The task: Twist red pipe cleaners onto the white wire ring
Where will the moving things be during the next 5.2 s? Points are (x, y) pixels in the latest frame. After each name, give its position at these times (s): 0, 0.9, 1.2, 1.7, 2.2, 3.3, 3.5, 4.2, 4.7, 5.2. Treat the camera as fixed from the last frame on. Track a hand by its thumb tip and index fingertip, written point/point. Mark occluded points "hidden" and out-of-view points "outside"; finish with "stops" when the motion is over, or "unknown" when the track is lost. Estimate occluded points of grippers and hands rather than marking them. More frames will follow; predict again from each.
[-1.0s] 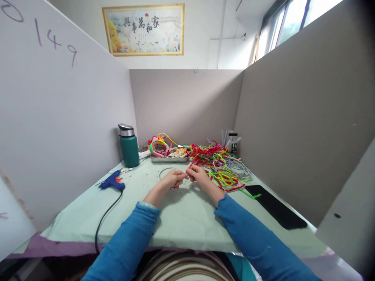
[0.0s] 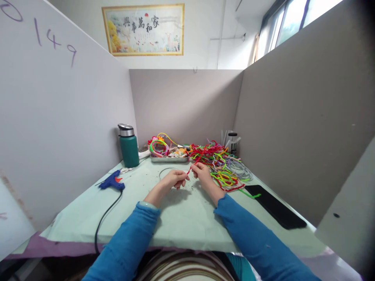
red pipe cleaner: (193, 163) (196, 163) (198, 160) (198, 160) (198, 162) (196, 161) (195, 157) (193, 158) (196, 159) (203, 157)
left hand: (188, 176)/(188, 181) (184, 172)/(182, 176) (184, 172)/(181, 176) (184, 173)/(181, 176) (172, 186)/(173, 184) (180, 180)/(182, 181) (180, 180)/(183, 182) (184, 182)/(183, 184) (185, 180)/(185, 181) (185, 173)/(182, 176)
right hand: (191, 165)/(195, 170) (187, 168)/(190, 172) (186, 169)/(189, 174) (186, 169)/(189, 174) (189, 168)/(192, 173) (188, 169)/(192, 175) (186, 171)/(191, 177) (184, 174)/(189, 179) (186, 170)/(191, 175) (188, 166)/(193, 171)

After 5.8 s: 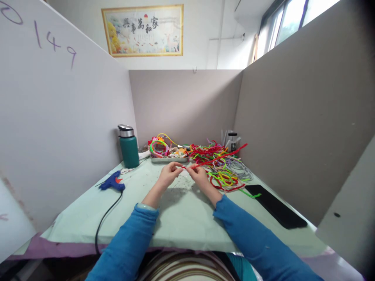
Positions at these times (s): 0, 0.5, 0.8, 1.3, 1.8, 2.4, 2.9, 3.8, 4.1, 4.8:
red pipe cleaner: (212, 160) (208, 156) (209, 160) (211, 162) (210, 162) (209, 165) (209, 163) (212, 165) (212, 167) (210, 168)
thin wire ring: (179, 171) (179, 171) (178, 172) (179, 174) (178, 174) (178, 174) (177, 175) (176, 177) stops
right hand: (187, 168)/(189, 172) (184, 171)/(187, 175) (183, 173)/(186, 176) (185, 172)/(186, 175) (184, 173)/(186, 177) (184, 174)/(186, 178) (183, 175)/(184, 179) (183, 174)/(184, 178) (183, 175)/(183, 179) (182, 178)/(183, 182)

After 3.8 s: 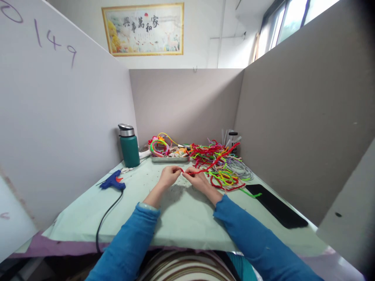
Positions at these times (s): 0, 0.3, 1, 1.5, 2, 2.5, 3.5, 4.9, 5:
red pipe cleaner: (212, 165) (212, 166) (210, 167) (210, 175) (216, 172) (208, 178) (212, 173) (211, 203) (211, 203)

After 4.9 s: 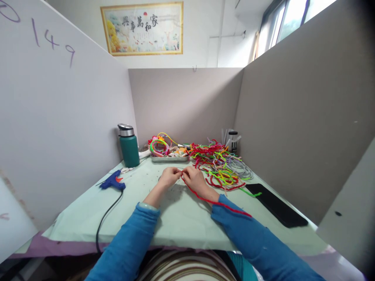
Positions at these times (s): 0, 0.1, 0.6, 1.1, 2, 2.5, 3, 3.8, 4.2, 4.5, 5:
red pipe cleaner: (211, 202) (211, 202) (211, 198) (205, 170) (216, 163) (216, 164) (207, 169) (203, 168) (182, 168) (181, 176) (203, 174)
left hand: (181, 174)/(181, 176) (181, 174)/(181, 176) (181, 170)/(180, 175) (183, 173)/(183, 178) (186, 176)/(185, 180) (185, 170)/(184, 169) (182, 168)/(181, 171) stops
right hand: (184, 174)/(183, 175) (184, 174)/(183, 175) (183, 175)/(183, 173) (183, 172)/(183, 175) (185, 168)/(188, 174) (187, 167)/(188, 173) (184, 171)/(184, 176) stops

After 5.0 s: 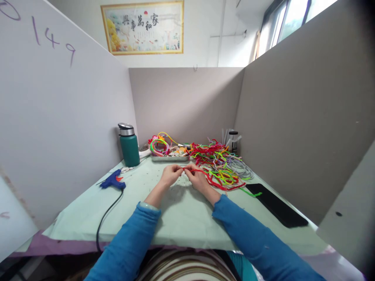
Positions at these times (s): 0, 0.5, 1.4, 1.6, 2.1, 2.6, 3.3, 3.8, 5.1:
red pipe cleaner: (204, 173) (199, 171) (203, 174) (203, 177) (202, 172) (194, 146) (198, 156) (202, 153) (198, 148)
right hand: (186, 170)/(184, 170) (185, 171)/(184, 174) (186, 171)/(184, 172) (186, 172)/(184, 172) (184, 173)/(184, 174) (184, 172)/(188, 175) (189, 166)/(194, 171) (187, 168)/(191, 171) (187, 168)/(191, 171)

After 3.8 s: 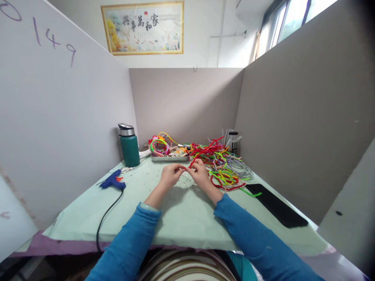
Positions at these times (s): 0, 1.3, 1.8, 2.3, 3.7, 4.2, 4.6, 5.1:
red pipe cleaner: (202, 153) (197, 148) (196, 157) (197, 159) (215, 171) stops

